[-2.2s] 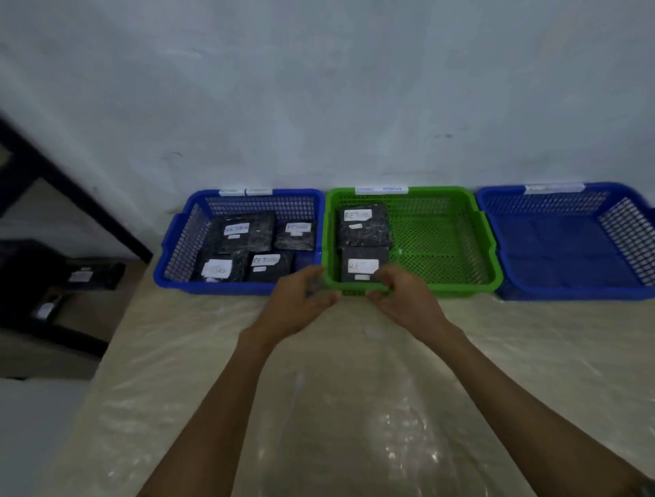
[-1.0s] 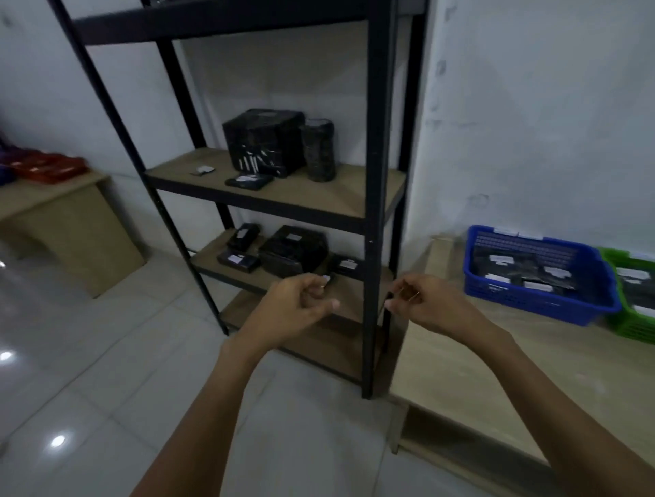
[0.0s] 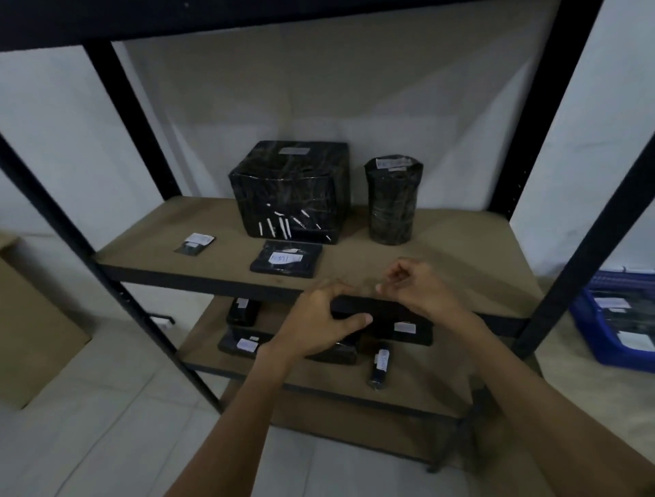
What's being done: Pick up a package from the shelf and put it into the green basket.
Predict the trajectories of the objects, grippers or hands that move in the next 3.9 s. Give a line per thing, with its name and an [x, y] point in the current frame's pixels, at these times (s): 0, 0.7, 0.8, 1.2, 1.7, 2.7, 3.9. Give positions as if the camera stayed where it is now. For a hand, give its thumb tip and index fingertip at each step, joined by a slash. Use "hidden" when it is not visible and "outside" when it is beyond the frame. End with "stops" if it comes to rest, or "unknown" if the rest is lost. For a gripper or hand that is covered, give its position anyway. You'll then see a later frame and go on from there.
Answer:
black cylindrical package: [393, 199] [393, 193] [393, 194] [395, 209] [401, 251] outside outside
left hand: [370, 316]/[360, 296] [386, 299]/[371, 252] [387, 299]/[372, 251] [387, 296]/[368, 255] [362, 326]/[357, 274] outside outside
right hand: [374, 290]/[384, 282] [368, 214]/[412, 183] [370, 216]/[410, 185] [371, 231]/[413, 200] [372, 284]/[425, 237] outside outside

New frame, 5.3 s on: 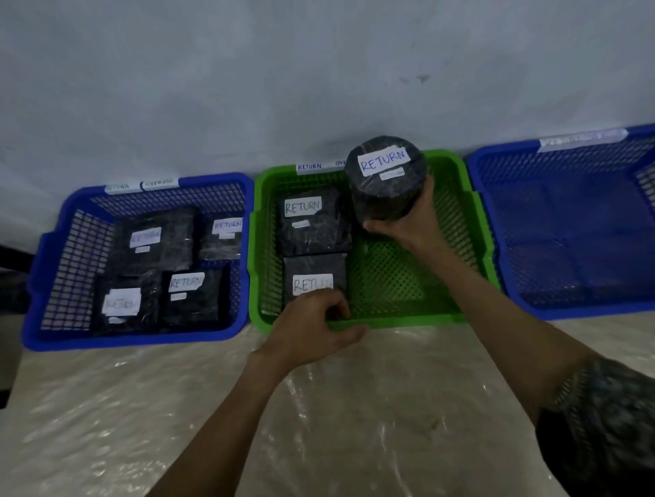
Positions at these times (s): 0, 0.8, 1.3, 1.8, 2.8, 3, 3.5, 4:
left hand: [366, 326]/[345, 321] [369, 329]/[342, 320] [360, 332]/[345, 323] outside/[198, 489] unknown
right hand: [365, 228]/[407, 178] [360, 217]/[414, 169] [380, 267]/[411, 222] outside/[290, 472] unknown

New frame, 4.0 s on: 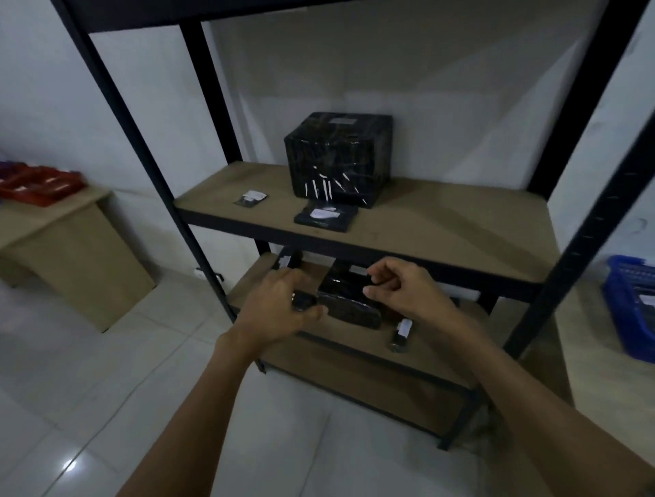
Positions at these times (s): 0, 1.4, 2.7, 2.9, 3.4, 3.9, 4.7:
flat black rectangular package: [326, 215] [331, 191] [322, 201] [327, 207] [368, 281] outside hidden
left hand: [325, 306]/[310, 285] [303, 254]/[294, 213] [302, 251]/[295, 212] [296, 254]/[293, 217] [308, 315]/[303, 271] [393, 493]/[378, 395] outside
right hand: [363, 290]/[367, 276] [336, 180]/[347, 167] [332, 216]/[336, 186] [337, 219]/[343, 191] [386, 292]/[401, 263] outside/[581, 494] unknown

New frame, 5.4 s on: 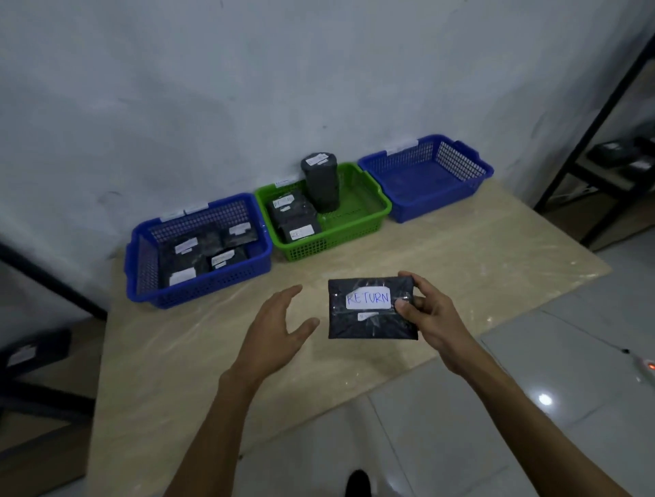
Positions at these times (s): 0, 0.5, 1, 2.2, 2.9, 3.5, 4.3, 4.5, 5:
flat black rectangular package: [372, 307] [368, 216] [341, 211] [335, 222] [340, 233] [339, 229] [339, 222] stops
left hand: [316, 316]/[300, 282] [333, 239]/[315, 220] [333, 229]/[320, 227] [334, 227]/[322, 230] [334, 227]/[322, 229] [333, 229]/[322, 232] [330, 240]/[316, 235] [320, 272]/[302, 264] outside
right hand: [397, 303]/[396, 275] [383, 205]/[380, 196] [349, 199]/[349, 196] [339, 224]/[337, 208] [349, 234]/[344, 223] [351, 222]/[342, 213] [364, 223]/[359, 208] [350, 255]/[341, 236] [210, 476]/[205, 453]

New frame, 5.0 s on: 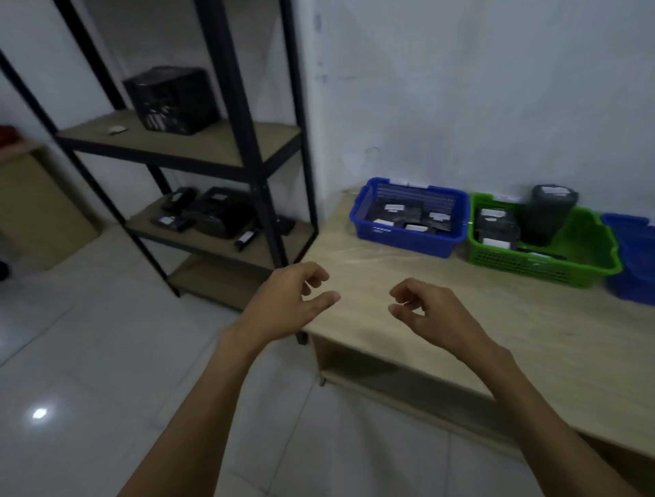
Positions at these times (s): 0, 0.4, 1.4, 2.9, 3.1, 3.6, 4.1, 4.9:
small black square packet: [116, 130] [116, 130] [116, 130] [116, 129] [116, 129] [106, 136] [86, 170] [56, 235]
left hand: [339, 293]/[330, 279] [187, 264]/[186, 253] [60, 161]/[63, 160] [95, 139]/[105, 135] [94, 139]/[104, 135] [92, 148]/[100, 140] [69, 176]/[79, 173] [54, 244]/[76, 237]
right hand: [390, 308]/[391, 297] [239, 277]/[244, 259] [91, 162]/[98, 155] [108, 133]/[124, 123] [114, 134]/[119, 120] [106, 140]/[111, 125] [85, 178]/[89, 157] [50, 245]/[62, 223]

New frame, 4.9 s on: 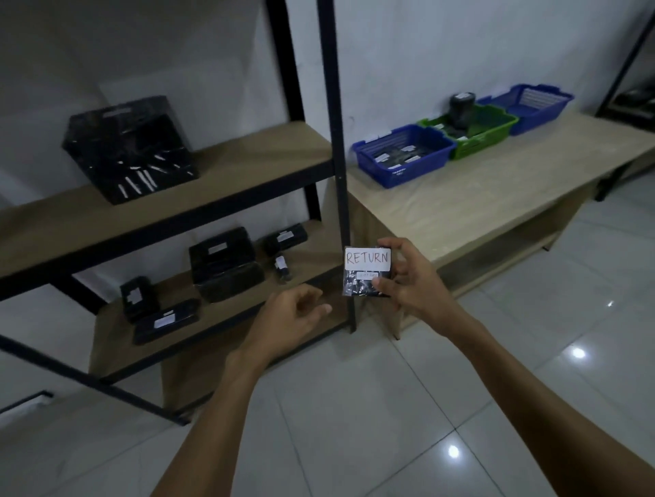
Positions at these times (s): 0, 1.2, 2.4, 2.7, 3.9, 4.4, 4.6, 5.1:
small black square packet: [366, 271] [552, 129] [510, 98] [491, 105] [481, 122] [480, 123] [483, 119] [500, 99]
left hand: [329, 306]/[324, 291] [502, 159]/[496, 157] [500, 122]/[492, 124] [499, 125]/[489, 129] [503, 123]/[493, 128] [503, 122]/[493, 129] [503, 122]/[495, 129] [500, 113]/[494, 116]
right hand: [372, 283]/[377, 246] [543, 154]/[550, 132] [509, 110]/[503, 102] [489, 114]/[483, 111] [482, 133]/[476, 134] [482, 134]/[473, 129] [484, 130]/[474, 127] [501, 117]/[496, 117]

